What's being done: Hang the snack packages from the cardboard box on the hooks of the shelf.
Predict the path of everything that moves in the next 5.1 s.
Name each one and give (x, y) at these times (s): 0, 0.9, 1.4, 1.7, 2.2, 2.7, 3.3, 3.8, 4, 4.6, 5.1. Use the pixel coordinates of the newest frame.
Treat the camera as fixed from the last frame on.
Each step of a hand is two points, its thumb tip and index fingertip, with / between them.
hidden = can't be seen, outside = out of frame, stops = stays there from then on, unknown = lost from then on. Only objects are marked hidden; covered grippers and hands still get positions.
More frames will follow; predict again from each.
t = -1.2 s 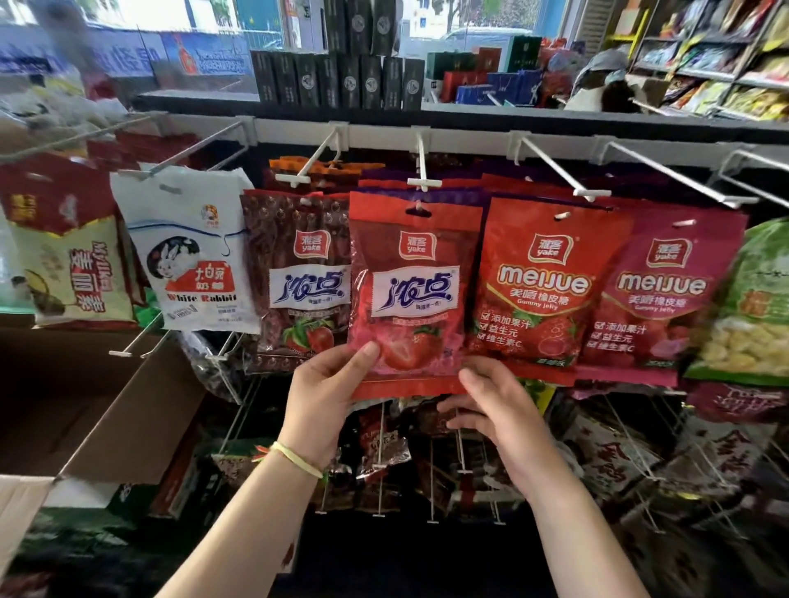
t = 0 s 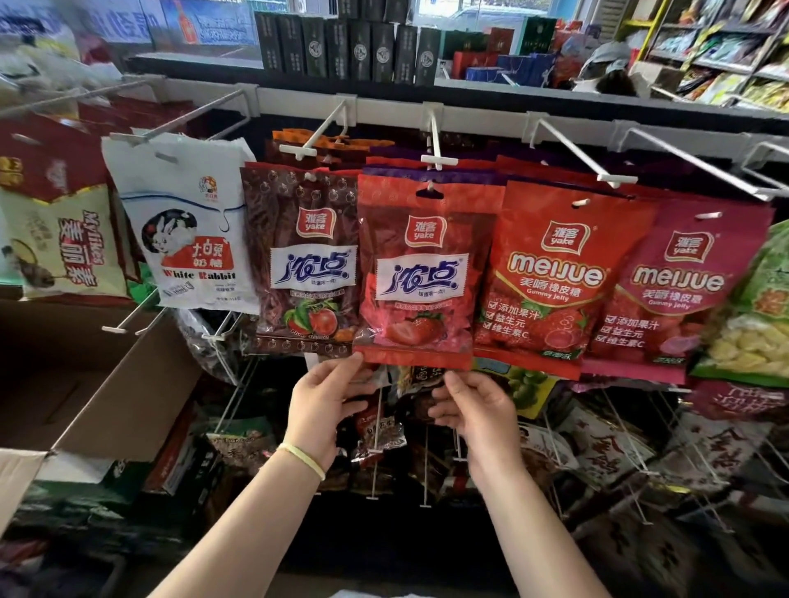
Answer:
left hand: (356, 354)/(366, 361) (220, 333)/(242, 323) (177, 303)/(198, 302) (181, 308)/(194, 310) outside (54, 262)/(31, 219) (125, 200)/(120, 123) (172, 195)/(171, 120) (141, 209)/(133, 161) (317, 226)/(307, 175) (136, 332)/(108, 368)
right hand: (446, 376)/(444, 380) (309, 396)/(298, 400) (198, 314)/(188, 315) (194, 308)/(185, 315) (149, 304)/(139, 298) (51, 287)/(73, 249) (205, 178)/(202, 113) (197, 147)/(208, 141) (190, 173)/(187, 153) (337, 202)/(360, 161) (185, 338)/(187, 351)

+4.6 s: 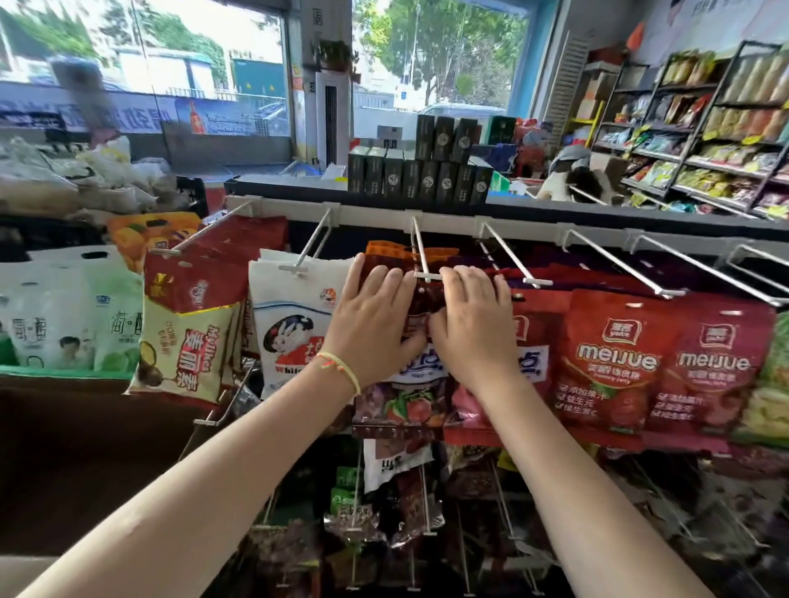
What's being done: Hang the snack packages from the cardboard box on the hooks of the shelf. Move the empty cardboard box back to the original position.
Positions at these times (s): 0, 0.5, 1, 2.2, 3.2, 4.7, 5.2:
open cardboard box: (23, 497) (23, 497) (20, 506) outside outside outside outside
left hand: (422, 326)/(404, 283) (281, 430)/(256, 466) outside outside outside outside outside
right hand: (439, 307)/(449, 272) (319, 433)/(313, 445) outside/(9, 533) outside outside outside outside

